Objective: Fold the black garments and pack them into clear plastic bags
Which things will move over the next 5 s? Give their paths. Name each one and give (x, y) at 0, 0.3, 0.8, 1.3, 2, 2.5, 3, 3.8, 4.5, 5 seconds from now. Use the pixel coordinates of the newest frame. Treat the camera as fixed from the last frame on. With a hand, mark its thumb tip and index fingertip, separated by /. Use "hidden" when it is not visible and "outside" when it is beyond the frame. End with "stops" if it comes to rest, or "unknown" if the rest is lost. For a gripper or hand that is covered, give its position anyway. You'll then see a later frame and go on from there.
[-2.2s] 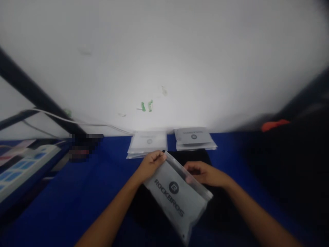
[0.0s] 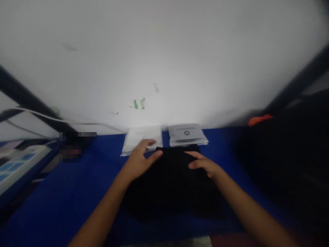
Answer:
frosted ROCKBROS plastic bag: (187, 133) (187, 133) (187, 133) (187, 133) (187, 133) (187, 133) (187, 133) (187, 133) (176, 186) (176, 190)
black fabric garment: (177, 175) (179, 179) (186, 187) (168, 180) (172, 187) (174, 180) (173, 183) (150, 204) stops
left hand: (158, 152)/(156, 142) (175, 169)/(174, 163) (192, 175)/(190, 172) (125, 171)/(126, 158) (162, 172)/(165, 170) (159, 154)/(156, 150) (157, 171)/(156, 167) (171, 176)/(173, 168) (152, 146)/(159, 152) (163, 157)/(164, 160)
right hand: (190, 168)/(179, 156) (187, 164)/(182, 156) (186, 149)/(181, 155) (195, 167)/(189, 156) (207, 179)/(201, 173) (195, 148)/(193, 145) (200, 166)/(198, 164) (184, 142)/(182, 143) unknown

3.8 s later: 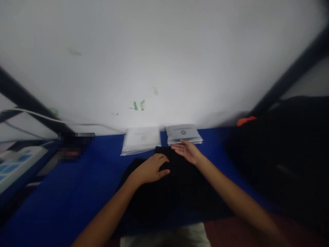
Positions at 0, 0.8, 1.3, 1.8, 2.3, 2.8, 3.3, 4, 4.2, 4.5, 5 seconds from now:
frosted ROCKBROS plastic bag: (184, 133) (173, 180) (173, 184) (175, 200) (155, 172) (165, 183) (169, 175) (160, 143) (158, 141) (153, 137) (144, 136)
black fabric garment: hidden (174, 180) (174, 183) (174, 199) (155, 172) (165, 183) (170, 174) (173, 161) (172, 163) (172, 166) (174, 173)
left hand: (169, 172)/(171, 164) (151, 144)/(157, 150) (161, 155)/(162, 158) (169, 163)/(169, 172) (147, 145)/(146, 153) (158, 151)/(157, 160) (151, 146)/(150, 153) (142, 141)/(139, 145) (145, 142)/(146, 144) (142, 143)/(140, 146) (143, 144)/(139, 140)

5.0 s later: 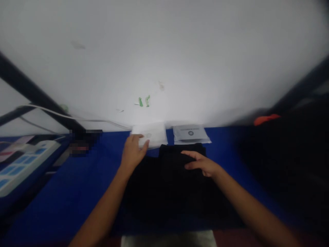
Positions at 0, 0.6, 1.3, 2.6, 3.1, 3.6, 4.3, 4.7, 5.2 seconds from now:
frosted ROCKBROS plastic bag: (191, 134) (191, 134) (191, 134) (191, 134) (191, 134) (191, 134) (191, 134) (187, 132) (205, 132)
black fabric garment: (180, 175) (179, 179) (177, 181) (179, 180) (178, 179) (178, 183) stops
black fabric garment: hidden hidden hidden hidden hidden hidden hidden (188, 135) (207, 137)
left hand: (149, 142)/(145, 138) (173, 162)/(170, 160) (167, 167)/(168, 160) (162, 177)/(170, 173) (157, 151)/(156, 153) (159, 174)/(158, 177) (173, 186)/(177, 165) (172, 185)/(175, 162) (172, 182)/(176, 162)
right hand: (186, 169)/(180, 159) (184, 160)/(182, 156) (186, 170)/(180, 156) (211, 182)/(200, 168) (202, 146)/(200, 144) (206, 173)/(203, 174) (208, 140)/(212, 136) (203, 136)/(205, 137) (231, 129)/(230, 127)

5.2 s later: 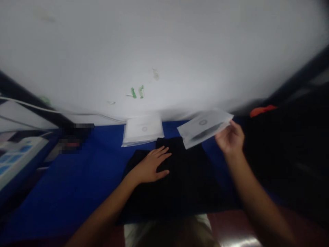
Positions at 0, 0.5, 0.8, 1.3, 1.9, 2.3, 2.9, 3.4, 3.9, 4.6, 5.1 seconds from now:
frosted ROCKBROS plastic bag: (204, 126) (202, 198) (201, 196) (186, 188) (170, 173) (176, 184) (180, 143) (166, 135) (141, 127) stops
black fabric garment: (204, 129) (203, 197) (200, 196) (186, 188) (170, 172) (176, 183) (184, 143) (181, 158) (182, 169) (185, 173) (188, 183)
left hand: (169, 173)/(172, 154) (173, 152)/(175, 154) (182, 163)/(180, 171) (172, 155)/(167, 165) (157, 142)/(156, 149) (165, 151)/(164, 157) (167, 158)/(166, 160) (153, 138)/(154, 137) (130, 127)/(126, 129) (176, 154)/(172, 155) (198, 168)/(194, 162)
right hand: (229, 121)/(227, 120) (187, 153)/(191, 157) (178, 152)/(179, 156) (180, 153)/(185, 157) (190, 153)/(184, 149) (187, 177)/(180, 175) (189, 145)/(186, 140) (188, 146)/(187, 140) (196, 158)/(188, 147) (192, 144)/(189, 146) (197, 148)/(193, 150)

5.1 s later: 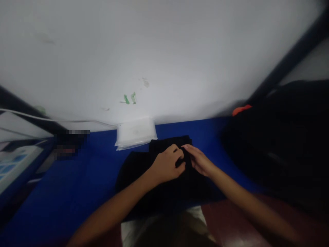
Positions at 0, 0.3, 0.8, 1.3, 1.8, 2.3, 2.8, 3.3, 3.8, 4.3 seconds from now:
black fabric garment: (177, 178) (166, 175) (162, 174) (165, 175) (164, 171) (164, 174) (162, 174) (163, 174) (161, 174) (162, 170)
left hand: (186, 164)/(183, 159) (148, 153)/(148, 153) (117, 171)/(109, 180) (152, 166)/(158, 162) (148, 150)/(148, 147) (148, 167)/(149, 167) (154, 189)/(158, 186) (149, 165)/(147, 162) (144, 147)/(138, 149) (166, 164)/(162, 149)
right hand: (185, 146)/(182, 148) (184, 162)/(184, 150) (194, 161)/(191, 153) (200, 159)/(193, 154) (189, 143)/(191, 140) (193, 157)/(195, 156) (206, 189)/(203, 184) (201, 186)/(202, 192) (193, 186)/(200, 190) (174, 167)/(171, 151)

